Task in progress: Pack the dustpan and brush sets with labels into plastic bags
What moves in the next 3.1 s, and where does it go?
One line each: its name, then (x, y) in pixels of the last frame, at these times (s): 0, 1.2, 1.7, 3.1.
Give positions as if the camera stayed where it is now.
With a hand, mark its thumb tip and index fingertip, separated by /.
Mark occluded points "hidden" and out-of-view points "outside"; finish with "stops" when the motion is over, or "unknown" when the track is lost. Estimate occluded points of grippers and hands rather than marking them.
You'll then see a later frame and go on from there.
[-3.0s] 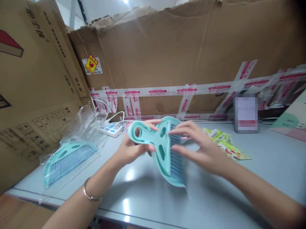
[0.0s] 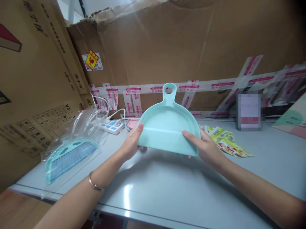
mint green dustpan: (169, 127) (165, 140) (164, 138) (174, 152)
mint green hand brush with blue bristles: hidden hidden (254, 97) (172, 145)
left hand: (143, 122)/(150, 126) (154, 132)/(153, 131) (153, 132)/(152, 131) (163, 142)/(161, 137)
right hand: (180, 130)/(181, 129) (186, 134)/(183, 133) (274, 94)/(262, 104) (176, 133)/(173, 134)

